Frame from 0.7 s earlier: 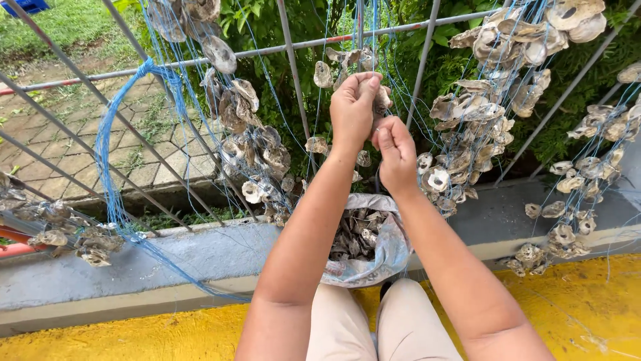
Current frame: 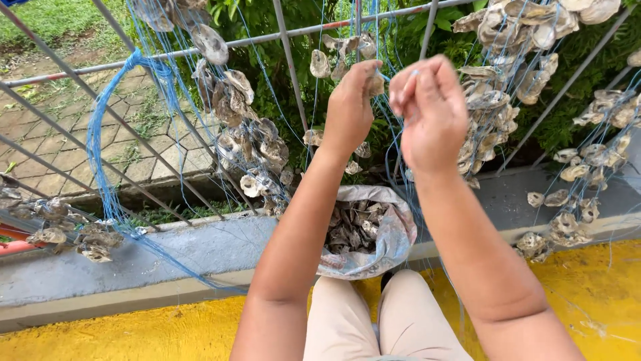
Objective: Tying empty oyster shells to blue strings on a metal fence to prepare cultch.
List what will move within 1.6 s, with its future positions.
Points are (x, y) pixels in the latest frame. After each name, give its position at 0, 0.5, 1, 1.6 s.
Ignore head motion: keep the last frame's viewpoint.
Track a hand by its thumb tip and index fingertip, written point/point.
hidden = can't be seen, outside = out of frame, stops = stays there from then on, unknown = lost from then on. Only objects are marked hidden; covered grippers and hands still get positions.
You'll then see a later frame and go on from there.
gray-brown oyster shell: (376, 85) (378, 95) (362, 111) (347, 128)
thin blue string: (386, 78) (369, 124) (363, 157) (358, 182)
left hand: (367, 86)/(376, 63) (372, 78)/(372, 77) unknown
right hand: (422, 84)/(410, 101) (352, 149)/(353, 145) (344, 158)/(344, 152) (355, 199)/(354, 198)

